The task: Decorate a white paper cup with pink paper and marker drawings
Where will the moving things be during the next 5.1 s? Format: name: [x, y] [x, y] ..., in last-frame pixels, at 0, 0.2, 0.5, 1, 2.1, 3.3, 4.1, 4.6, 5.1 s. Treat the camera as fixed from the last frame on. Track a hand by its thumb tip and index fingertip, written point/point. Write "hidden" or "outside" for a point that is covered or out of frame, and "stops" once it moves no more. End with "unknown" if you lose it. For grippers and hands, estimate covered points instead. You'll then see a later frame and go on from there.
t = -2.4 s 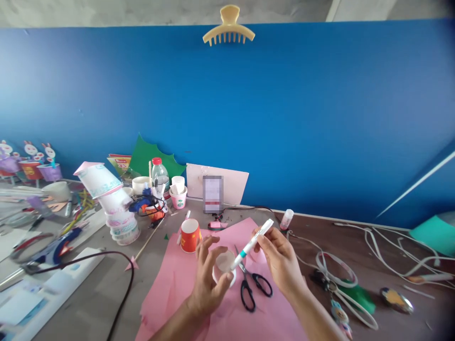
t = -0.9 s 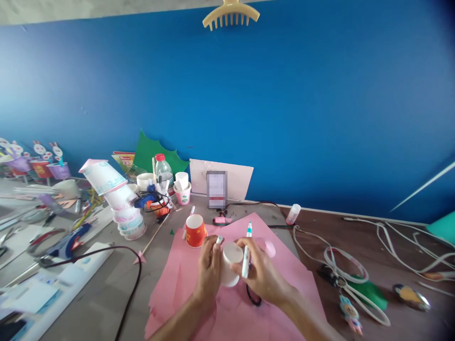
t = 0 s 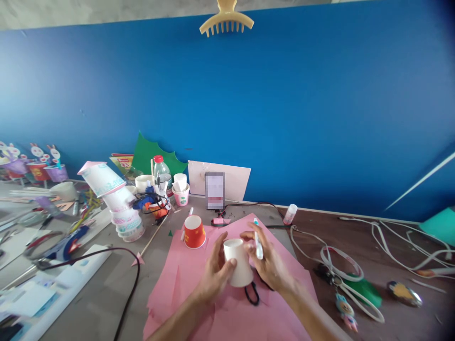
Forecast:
white marker with teal band: [258, 240] [271, 234] [265, 255] [266, 257] [267, 266] [267, 265] [269, 262] [270, 260] [271, 256]
left hand: [234, 257]/[228, 231] [229, 251]/[223, 231] [229, 251]/[226, 229] [249, 285]/[227, 232] [254, 288]/[227, 231] [256, 290]/[229, 233] [254, 289]/[229, 235] stops
right hand: [248, 242]/[245, 227] [283, 230]/[259, 224] [251, 248]/[247, 246] [258, 251]/[248, 252] [248, 258]/[246, 255] [248, 257]/[246, 256] [250, 254]/[248, 255] [251, 252]/[249, 253] [253, 249]/[252, 250]

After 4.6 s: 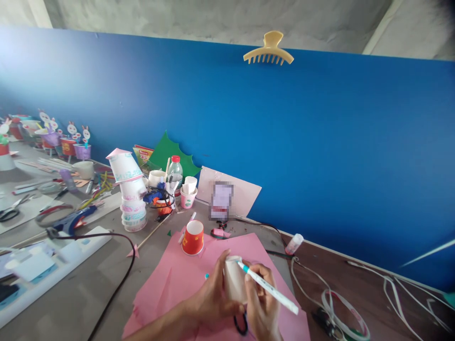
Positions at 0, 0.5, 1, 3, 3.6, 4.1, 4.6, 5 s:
white marker with teal band: [268, 287] [270, 284] [271, 283] [267, 284] [278, 281] [265, 269] [261, 279] [272, 280]
right hand: [250, 274]/[247, 274] [251, 271]/[250, 271] [252, 270]/[250, 272] [249, 273]/[246, 275] [262, 265]/[256, 262] [258, 261]/[248, 249] [250, 268]/[245, 256] [256, 264]/[250, 265]

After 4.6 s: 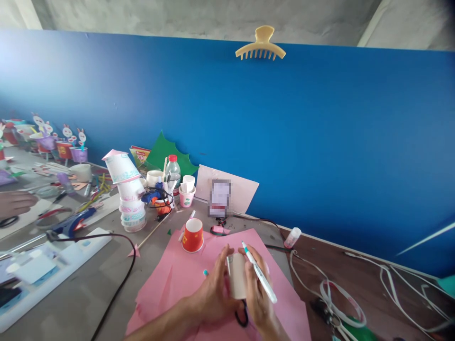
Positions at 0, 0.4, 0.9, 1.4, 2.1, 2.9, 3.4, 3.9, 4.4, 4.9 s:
white marker with teal band: [259, 273] [270, 272] [271, 270] [269, 271] [270, 269] [274, 264] [278, 267] [273, 268] [273, 268] [275, 265]
right hand: [249, 263]/[244, 251] [254, 259]/[249, 259] [255, 257]/[249, 261] [252, 258]/[247, 260] [255, 257]/[249, 262] [257, 252]/[253, 259] [261, 254]/[257, 262] [258, 257]/[253, 263] [256, 256]/[253, 267] [258, 252]/[256, 262]

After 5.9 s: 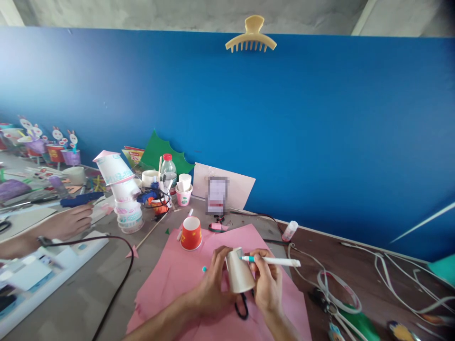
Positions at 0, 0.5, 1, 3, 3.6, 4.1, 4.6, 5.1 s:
white marker with teal band: [271, 260] [272, 260] [274, 261] [258, 274] [268, 272] [264, 264] stops
left hand: [241, 299]/[233, 251] [241, 298]/[234, 251] [242, 299]/[234, 250] [244, 318]/[224, 245] [235, 283]/[229, 249] stops
right hand: [254, 251]/[251, 259] [255, 250]/[253, 258] [257, 248]/[254, 256] [249, 269]/[240, 248] [255, 258]/[248, 243] [250, 253]/[242, 256] stops

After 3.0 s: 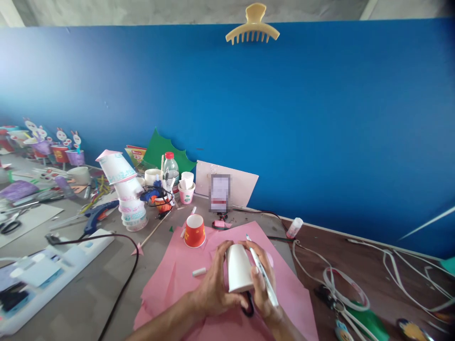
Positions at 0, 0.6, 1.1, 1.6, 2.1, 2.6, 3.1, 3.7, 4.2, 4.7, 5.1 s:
white marker with teal band: [262, 271] [272, 269] [269, 261] [267, 263] [267, 262] [267, 262] [270, 257] stops
left hand: [249, 315]/[228, 243] [239, 280]/[232, 246] stops
right hand: [253, 266]/[244, 245] [259, 255]/[252, 240] [254, 250]/[246, 253] [252, 252]/[244, 252] [251, 251]/[243, 254] [253, 251]/[244, 252] [254, 246]/[248, 252] stops

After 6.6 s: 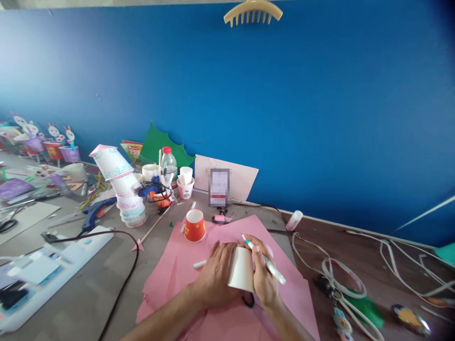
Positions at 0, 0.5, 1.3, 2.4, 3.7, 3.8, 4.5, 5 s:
white paper cup: [241, 269] [240, 263] [238, 260] [237, 260] [238, 260] [237, 260] [237, 257] [235, 256]
white marker with teal band: [264, 260] [266, 263] [273, 259] [264, 257] [264, 254] [266, 251] [269, 246] [267, 245]
left hand: [251, 296]/[244, 248] [249, 296]/[230, 236] [248, 283]/[233, 240] [250, 293]/[237, 241] [252, 285]/[237, 242] [251, 285]/[236, 241] [249, 280]/[234, 238] [241, 273]/[231, 237]
right hand: [255, 244]/[243, 237] [261, 251]/[247, 239] [269, 247]/[252, 235] [246, 251]/[247, 262] [248, 248]/[248, 259] [251, 246]/[250, 256] [254, 243]/[257, 251] [254, 245]/[259, 255]

